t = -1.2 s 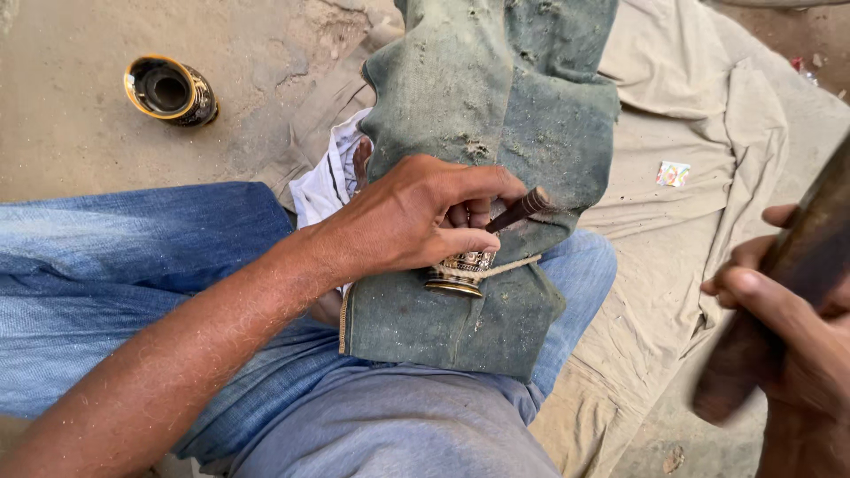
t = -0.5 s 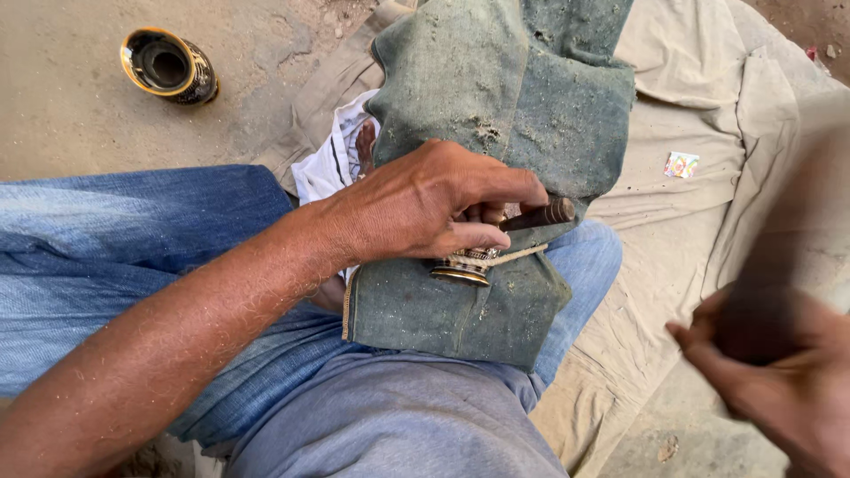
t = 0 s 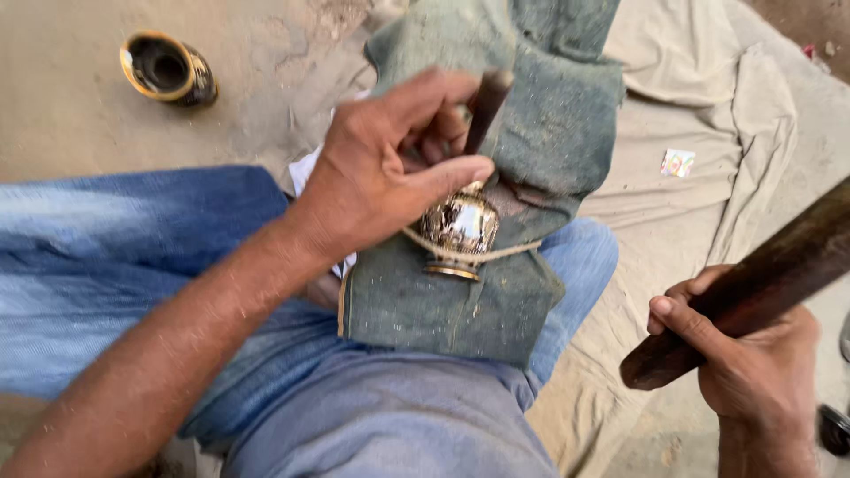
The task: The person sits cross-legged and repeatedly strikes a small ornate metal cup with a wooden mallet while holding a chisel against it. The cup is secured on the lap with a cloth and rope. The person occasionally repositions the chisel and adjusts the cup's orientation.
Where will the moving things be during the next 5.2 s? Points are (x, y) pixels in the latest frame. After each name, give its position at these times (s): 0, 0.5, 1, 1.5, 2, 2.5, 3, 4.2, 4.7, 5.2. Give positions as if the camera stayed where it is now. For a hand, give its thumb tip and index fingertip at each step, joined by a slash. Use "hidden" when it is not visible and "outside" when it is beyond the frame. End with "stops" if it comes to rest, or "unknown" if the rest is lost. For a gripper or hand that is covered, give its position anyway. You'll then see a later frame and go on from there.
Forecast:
left hand: (490, 178)/(492, 111) (483, 208)/(468, 169) (487, 212)/(488, 159) (497, 240)/(526, 193) (501, 238)/(533, 192) (503, 234)/(536, 182) (503, 228)/(534, 178) (507, 228)/(545, 176) (509, 230)/(551, 179) (509, 233)/(536, 181)
right hand: (660, 293)/(683, 281) (662, 246)/(700, 197) (689, 222)/(716, 148) (653, 308)/(685, 247) (635, 325)/(654, 271) (648, 300)/(690, 242) (652, 305)/(686, 265) (668, 303)/(692, 257) (671, 305)/(698, 272) (680, 301)/(746, 244)

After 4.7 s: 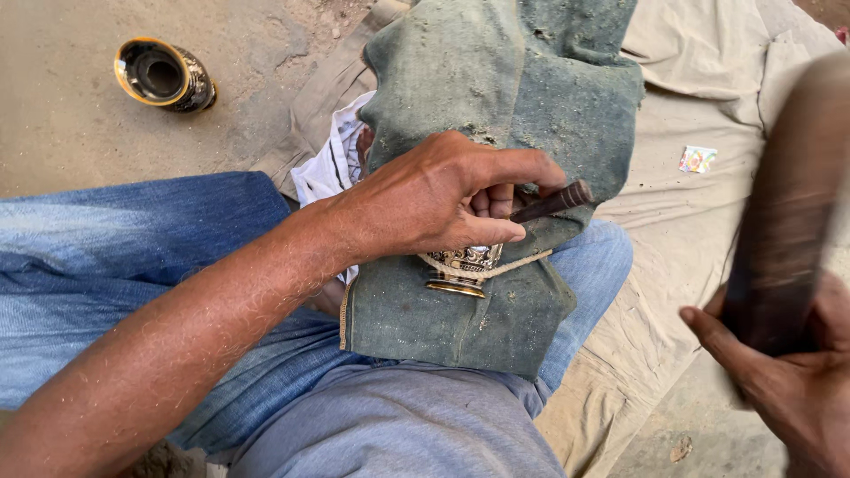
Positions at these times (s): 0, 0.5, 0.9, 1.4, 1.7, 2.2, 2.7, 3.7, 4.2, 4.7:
left hand: (517, 239)/(561, 185) (516, 242)/(545, 188) (515, 259)/(555, 211) (527, 215)/(566, 158) (492, 194)/(495, 141) (492, 196)/(491, 155) (494, 207)/(507, 161) (504, 240)/(554, 210) (502, 247)/(542, 214) (513, 245)/(553, 209)
right hand: (689, 313)/(719, 279) (699, 309)/(772, 249) (654, 333)/(714, 276) (610, 340)/(652, 321) (687, 301)/(720, 268) (687, 253)/(714, 196) (692, 207)/(705, 165) (565, 348)/(592, 319) (582, 361)/(605, 347) (594, 350)/(613, 322)

